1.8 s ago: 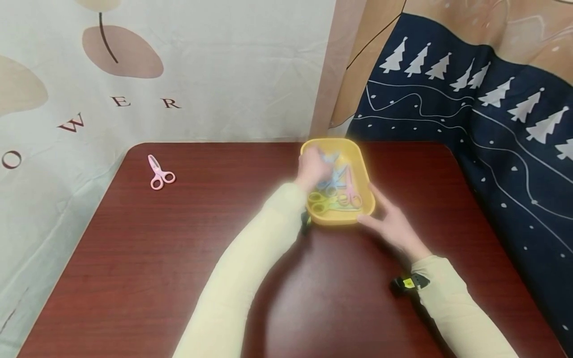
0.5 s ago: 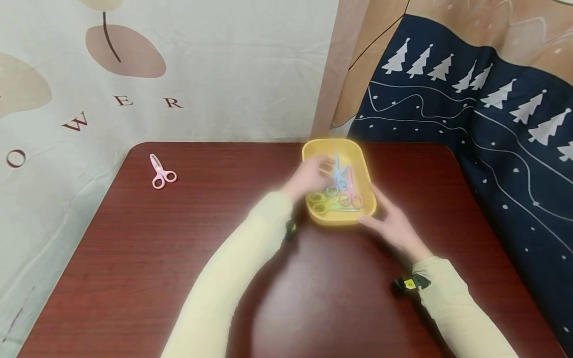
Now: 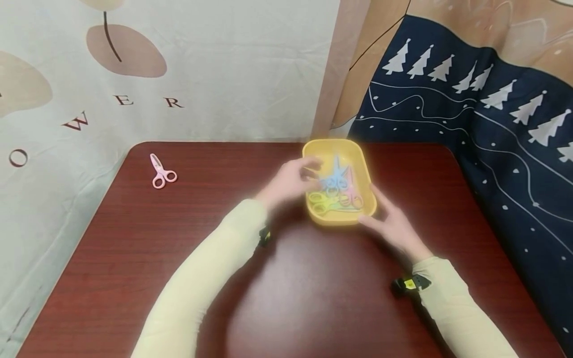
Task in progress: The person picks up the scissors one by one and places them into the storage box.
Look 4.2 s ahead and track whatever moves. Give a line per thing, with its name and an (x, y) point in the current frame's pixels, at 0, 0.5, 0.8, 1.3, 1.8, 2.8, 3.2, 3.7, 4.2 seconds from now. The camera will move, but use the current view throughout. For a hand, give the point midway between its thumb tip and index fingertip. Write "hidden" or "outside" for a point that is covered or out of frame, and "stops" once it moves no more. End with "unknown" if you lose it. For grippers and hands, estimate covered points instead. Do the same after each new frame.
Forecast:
pink scissors: (160, 172) (160, 172) (160, 172) (160, 172) (160, 172) (161, 171) (162, 172) (171, 172) (191, 173)
left hand: (315, 173) (285, 172) (260, 168) (218, 168) (189, 168) (160, 174) (163, 178) (171, 182) (190, 185)

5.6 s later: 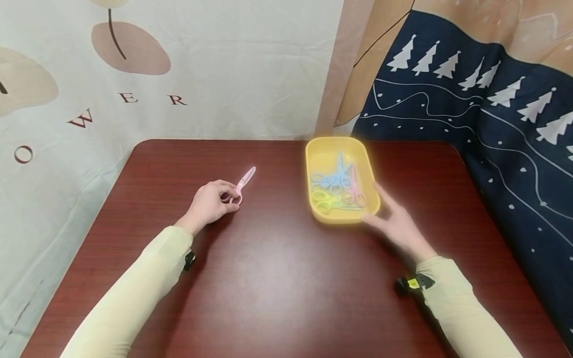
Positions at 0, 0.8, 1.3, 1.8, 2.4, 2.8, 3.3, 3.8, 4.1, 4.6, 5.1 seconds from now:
pink scissors: (238, 188) (244, 189) (248, 186) (257, 182) (277, 175) (292, 173) (312, 172) (329, 171) (335, 171) (342, 172) (342, 168)
left hand: (229, 202) (233, 203) (237, 201) (246, 198) (264, 191) (280, 188) (299, 187) (314, 184) (320, 182) (326, 181) (328, 175)

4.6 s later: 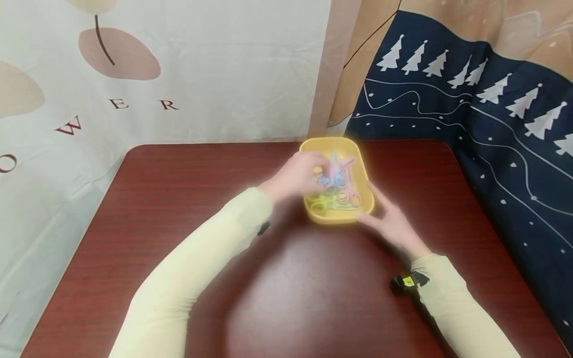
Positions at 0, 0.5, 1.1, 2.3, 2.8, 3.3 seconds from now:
pink scissors: (334, 172) (334, 169) (335, 172) (328, 167) (323, 166) (322, 166)
left hand: (319, 182) (321, 176) (324, 175) (317, 178) (310, 175) (294, 175)

